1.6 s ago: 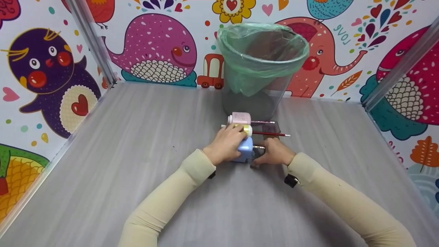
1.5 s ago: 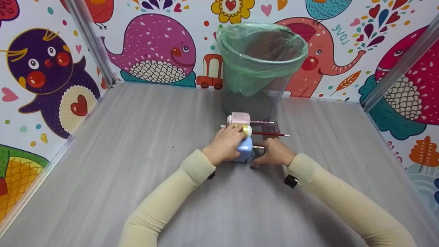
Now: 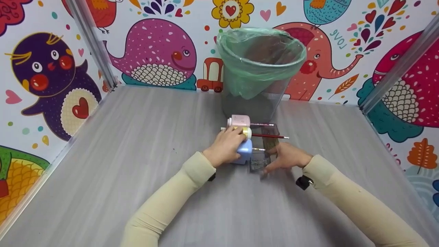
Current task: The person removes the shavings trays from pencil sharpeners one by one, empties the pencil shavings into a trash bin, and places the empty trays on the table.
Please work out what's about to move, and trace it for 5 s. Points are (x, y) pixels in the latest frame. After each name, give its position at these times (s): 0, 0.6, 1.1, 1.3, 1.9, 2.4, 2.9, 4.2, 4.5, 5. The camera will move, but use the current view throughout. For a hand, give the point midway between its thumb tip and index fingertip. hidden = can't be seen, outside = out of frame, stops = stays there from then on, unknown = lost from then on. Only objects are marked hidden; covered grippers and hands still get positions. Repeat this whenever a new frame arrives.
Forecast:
clear bluish shavings tray: (261, 161) (270, 158) (276, 151) (280, 142) (280, 118) (281, 104) (292, 75) (278, 48) (277, 48) (273, 52)
right hand: (266, 171) (276, 161) (282, 157) (282, 150) (280, 124) (284, 109) (295, 77) (275, 48) (273, 48) (271, 48)

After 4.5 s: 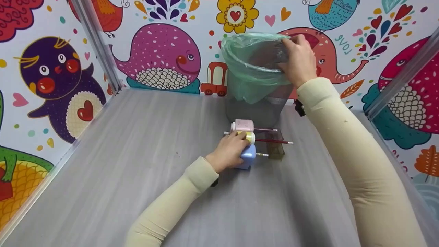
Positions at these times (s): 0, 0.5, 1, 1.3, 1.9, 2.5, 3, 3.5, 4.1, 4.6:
clear bluish shavings tray: (282, 54) (278, 58) (276, 57) (275, 56) (271, 57) (273, 56) (304, 58) (293, 119) (279, 166) (275, 165)
right hand: (277, 53) (275, 53) (275, 52) (273, 53) (270, 53) (276, 49) (302, 62) (292, 126) (279, 172) (273, 178)

